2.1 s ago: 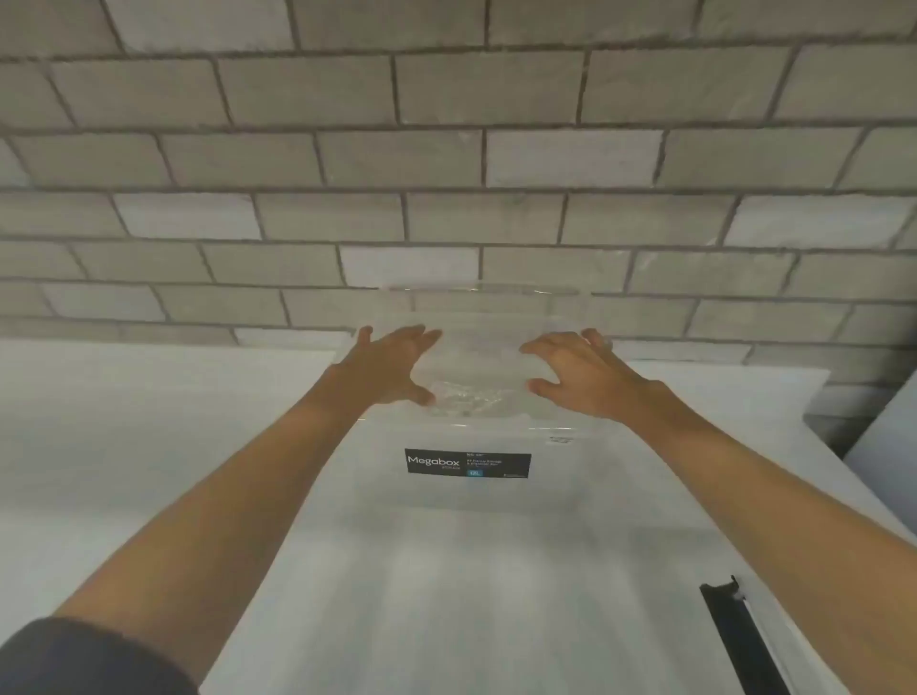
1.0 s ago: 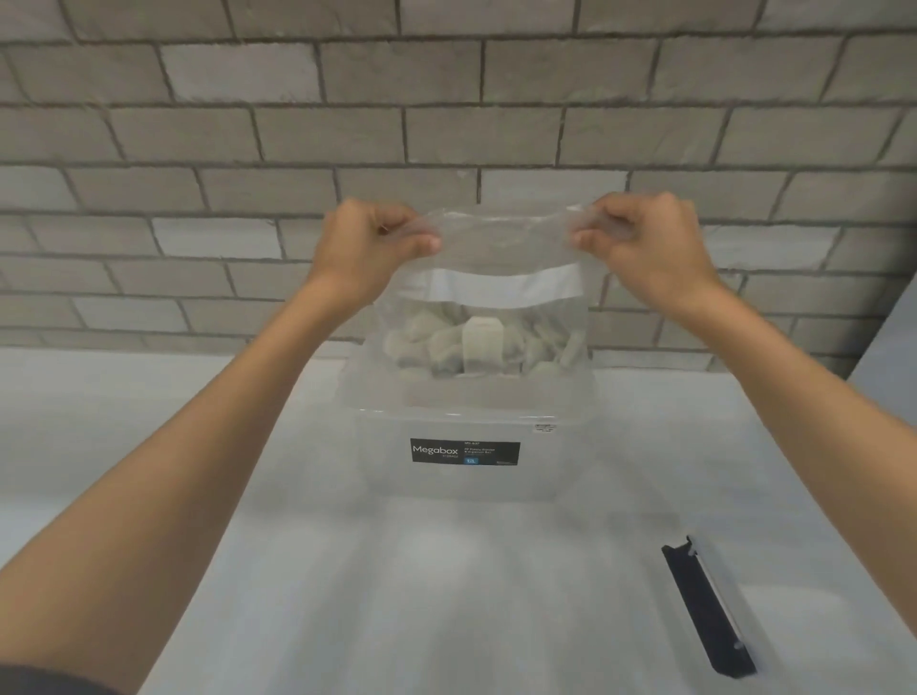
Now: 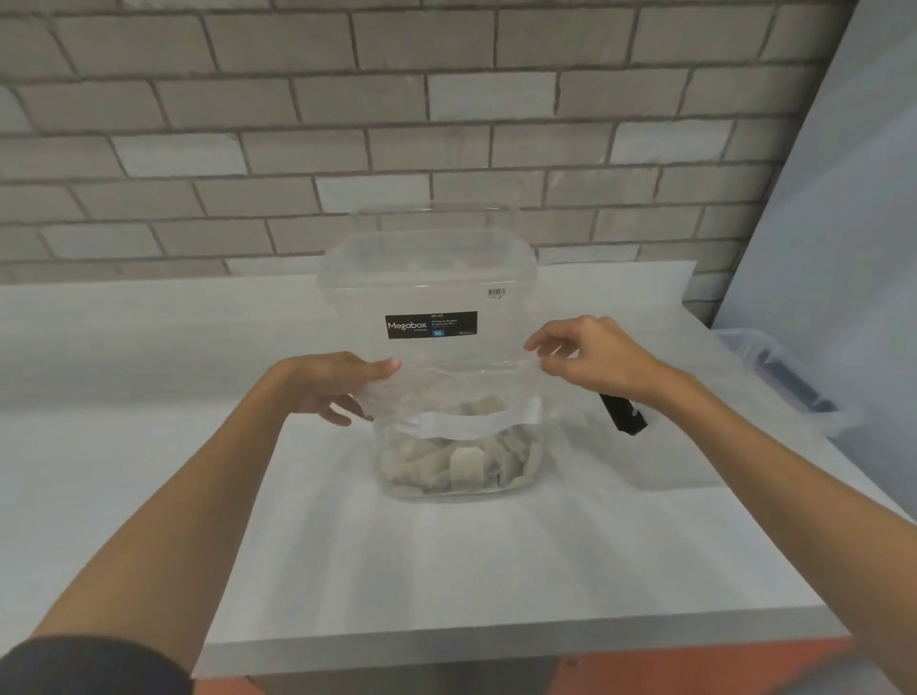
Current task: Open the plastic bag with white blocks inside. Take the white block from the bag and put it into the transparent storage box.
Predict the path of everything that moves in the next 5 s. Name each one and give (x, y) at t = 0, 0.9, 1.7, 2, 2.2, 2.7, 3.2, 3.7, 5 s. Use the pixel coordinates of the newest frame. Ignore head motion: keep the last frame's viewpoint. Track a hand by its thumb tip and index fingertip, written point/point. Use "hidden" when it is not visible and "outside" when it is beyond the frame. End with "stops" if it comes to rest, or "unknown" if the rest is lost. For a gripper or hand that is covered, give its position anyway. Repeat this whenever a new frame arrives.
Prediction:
left hand: (402, 366)/(394, 395) (459, 346)/(461, 382) (465, 347)/(469, 350) (462, 321)/(470, 347) (459, 331)/(470, 345) (461, 362)/(472, 373) (455, 314)/(439, 325) (393, 397)/(415, 319) (400, 465)/(422, 377)
right hand: (542, 360)/(524, 352) (488, 330)/(482, 326) (478, 322)/(478, 335) (475, 322)/(477, 336) (475, 320)/(473, 333) (497, 312)/(492, 297) (485, 311)/(475, 312) (545, 414)/(508, 334) (508, 458)/(509, 380)

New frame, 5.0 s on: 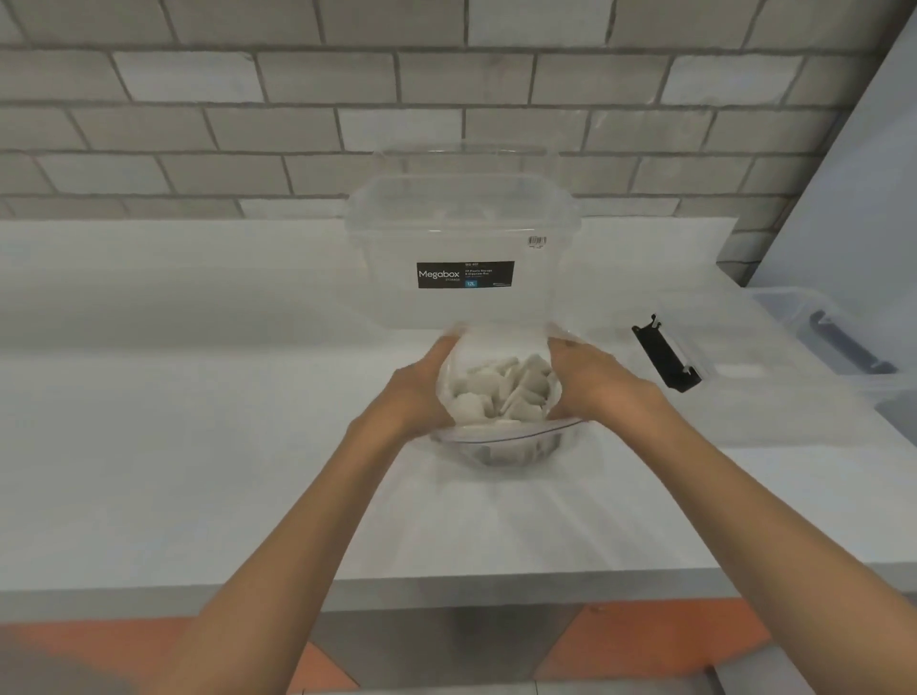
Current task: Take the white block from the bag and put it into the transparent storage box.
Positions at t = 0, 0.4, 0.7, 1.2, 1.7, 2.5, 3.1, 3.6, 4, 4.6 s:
white sachet block: hidden hidden hidden (495, 379) (503, 331) (493, 335) (432, 340) (530, 283) (775, 304) (767, 354)
white sachet block: hidden hidden hidden hidden hidden hidden (466, 369) (594, 281) (857, 280) (875, 298)
left hand: (442, 417)/(465, 327) (449, 447)/(450, 377) (451, 426)/(454, 371) (455, 354)/(468, 339) (491, 350)/(485, 341) (487, 302)/(488, 305) (410, 315)/(426, 310) (519, 258)/(532, 256) (762, 275)/(773, 281) (750, 333)/(750, 339)
right hand: (550, 414)/(551, 334) (517, 431)/(518, 389) (540, 407)/(513, 365) (511, 388)/(501, 389) (520, 343)/(518, 337) (497, 353)/(491, 341) (473, 363)/(469, 361) (613, 265)/(601, 264) (862, 268)/(855, 270) (877, 288)/(859, 291)

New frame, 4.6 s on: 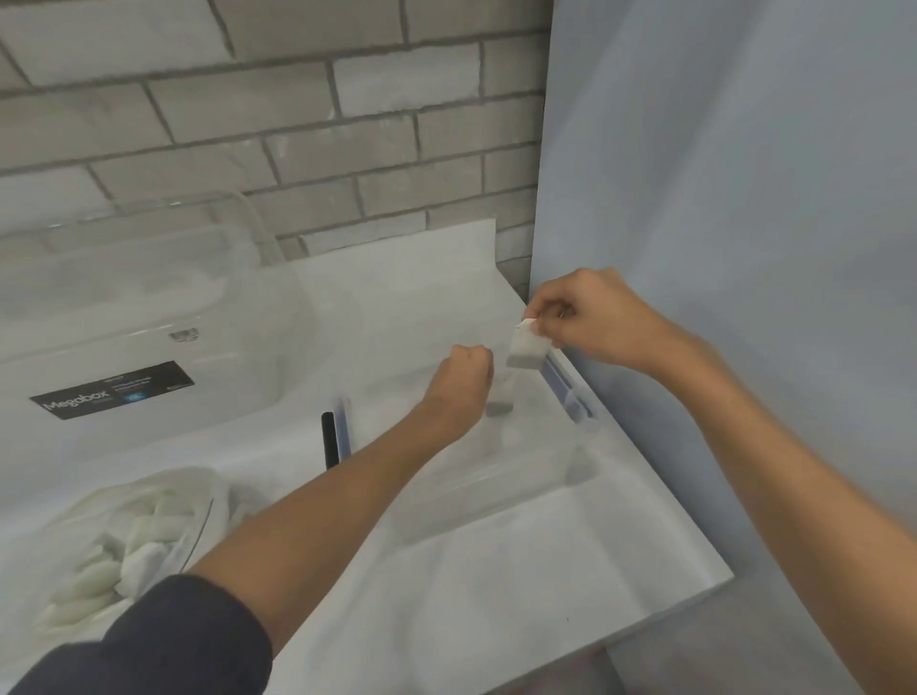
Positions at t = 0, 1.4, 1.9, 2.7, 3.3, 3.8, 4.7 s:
white sachet block: (527, 345) (500, 393) (496, 397) (481, 401) stops
white sachet block: hidden hidden hidden hidden hidden (46, 559) (2, 575)
left hand: (475, 374)/(482, 377) (406, 319)/(403, 331) (373, 338)/(377, 351) (88, 501)/(97, 513) (95, 581)/(109, 553) (22, 539)/(25, 547) outside
right hand: (542, 323)/(530, 328) (507, 355)/(492, 354) (511, 353)/(495, 351) (131, 458)/(138, 467) (157, 540)/(145, 549) (66, 503)/(60, 504) (82, 485)/(71, 474)

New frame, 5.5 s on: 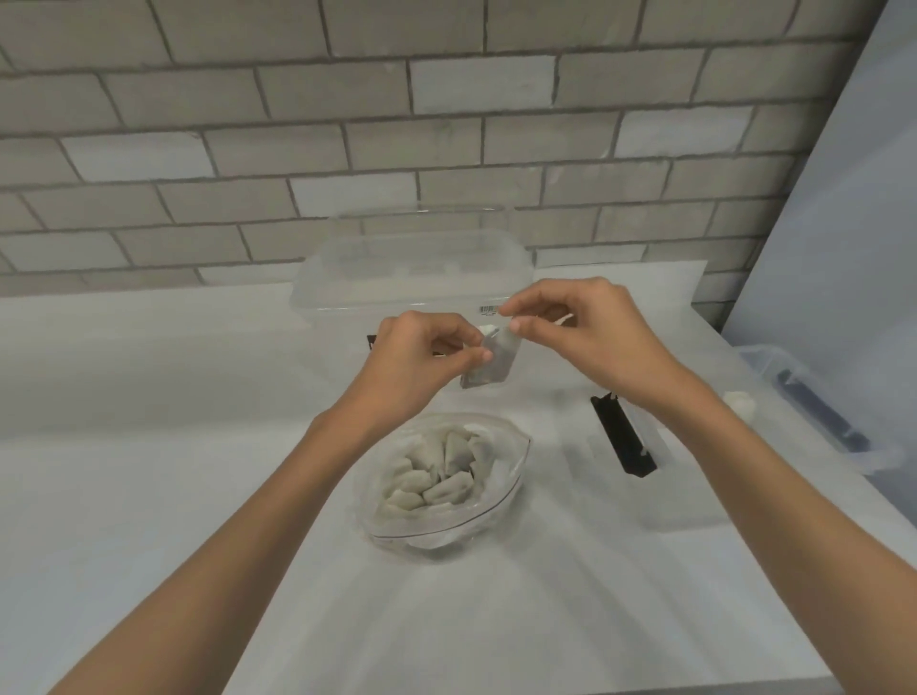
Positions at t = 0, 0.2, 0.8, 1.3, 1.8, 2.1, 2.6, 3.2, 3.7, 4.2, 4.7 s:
white sachet block: (481, 360) (542, 342) (673, 329) (663, 335) (750, 405) (748, 423) (749, 430) (743, 427) stops
white sachet block: (503, 353) (566, 333) (755, 406) (739, 420) (739, 410) stops
white sachet block: hidden hidden hidden hidden hidden hidden hidden hidden hidden (422, 480) (409, 449)
left hand: (489, 355)/(486, 351) (541, 337)/(537, 333) (671, 310)/(678, 312) (655, 326)/(664, 320) (747, 386)/(748, 388) (728, 407)/(732, 412) (731, 401)/(725, 404) (681, 331)/(678, 340) (443, 439)/(444, 426) (439, 487)/(440, 457) (437, 453)/(433, 453)
right hand: (509, 323)/(498, 314) (570, 306)/(566, 309) (768, 375)/(755, 389) (766, 386)/(741, 388) (817, 325)/(804, 331) (853, 343)/(835, 353) (870, 364)/(848, 374) (762, 349)/(744, 358) (483, 429)/(475, 433) (469, 471)/(464, 472) (450, 414)/(436, 415)

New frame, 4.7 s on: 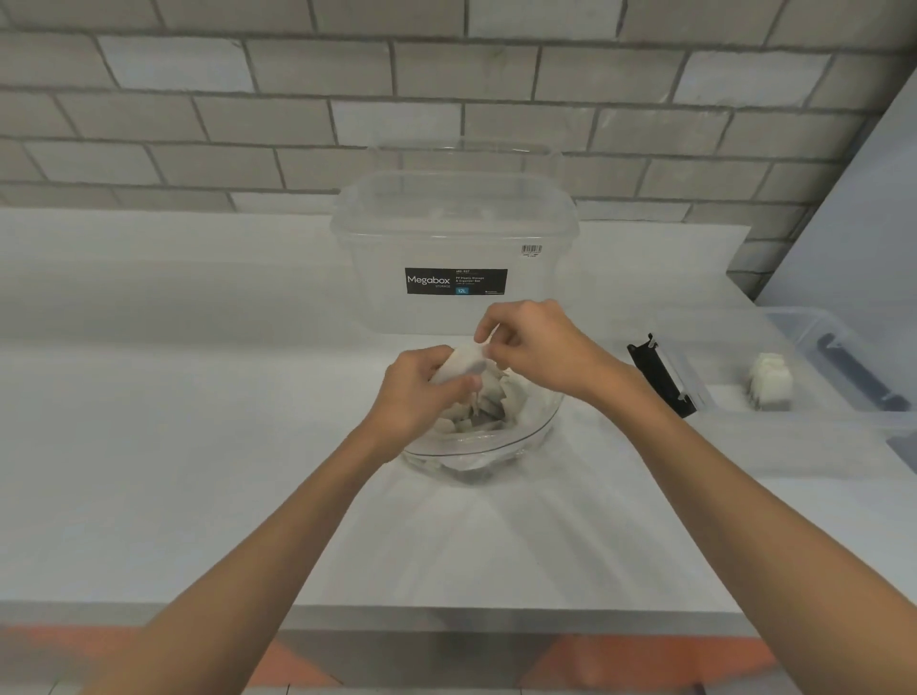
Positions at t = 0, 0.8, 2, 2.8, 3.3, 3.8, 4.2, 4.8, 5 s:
white sachet block: (460, 365) (423, 368) (825, 341) (786, 398) (779, 391) stops
white sachet block: hidden (477, 373) outside outside (834, 368) (801, 403) (803, 404) (788, 401) (783, 400)
left hand: (478, 380)/(474, 379) (427, 341)/(440, 348) (808, 327)/(826, 332) (764, 367)/(761, 378) (770, 347)/(767, 354) (768, 321)/(771, 334) (757, 313)/(764, 325) (592, 306)/(594, 310) (499, 355)/(500, 352)
right hand: (494, 343)/(480, 343) (495, 362)/(476, 357) outside outside (851, 346)/(832, 352) (814, 358)/(786, 355) (820, 348)/(797, 346) (638, 291)/(633, 300) (535, 344)/(527, 352)

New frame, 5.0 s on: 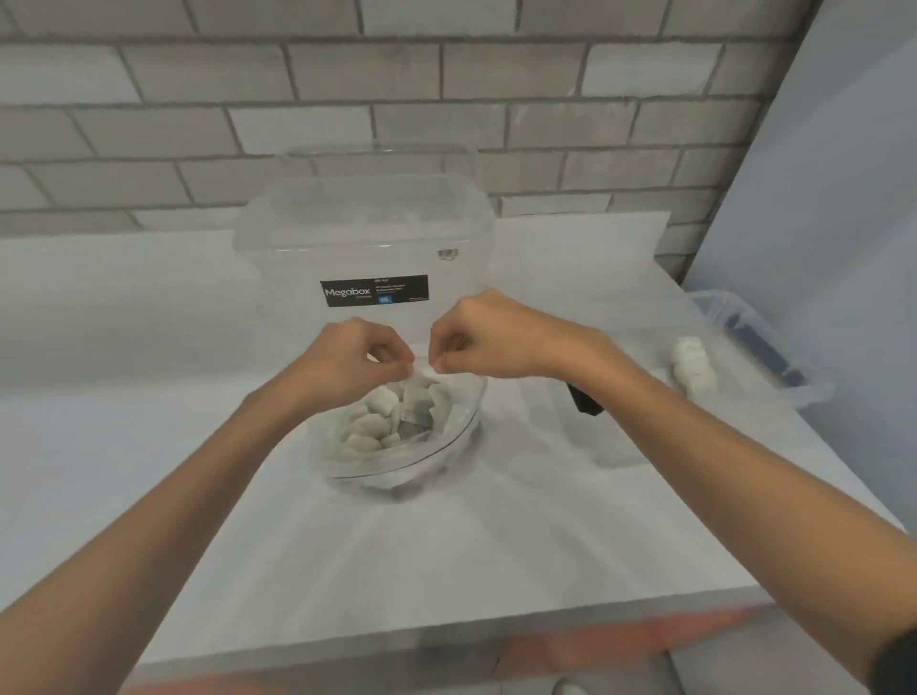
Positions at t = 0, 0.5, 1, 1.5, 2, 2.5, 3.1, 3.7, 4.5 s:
white sachet block: hidden hidden hidden (387, 399) (386, 346) (373, 349) (440, 367) (462, 350) (580, 289)
white sachet block: hidden hidden hidden hidden hidden hidden hidden (406, 347) (557, 284)
left hand: (410, 368)/(413, 365) (381, 436)/(376, 397) (374, 413)/(376, 395) (367, 402)/(371, 393) (368, 336)/(364, 328) (378, 328)/(378, 323) (422, 408)/(425, 400) (402, 346)/(394, 345) (567, 248)/(564, 246)
right hand: (441, 356)/(435, 365) (408, 428)/(407, 402) (425, 403)/(419, 404) (425, 381)/(415, 385) (384, 371)/(392, 370) (385, 332)/(386, 322) (453, 342)/(443, 346) (489, 321)/(459, 325) (570, 261)/(571, 271)

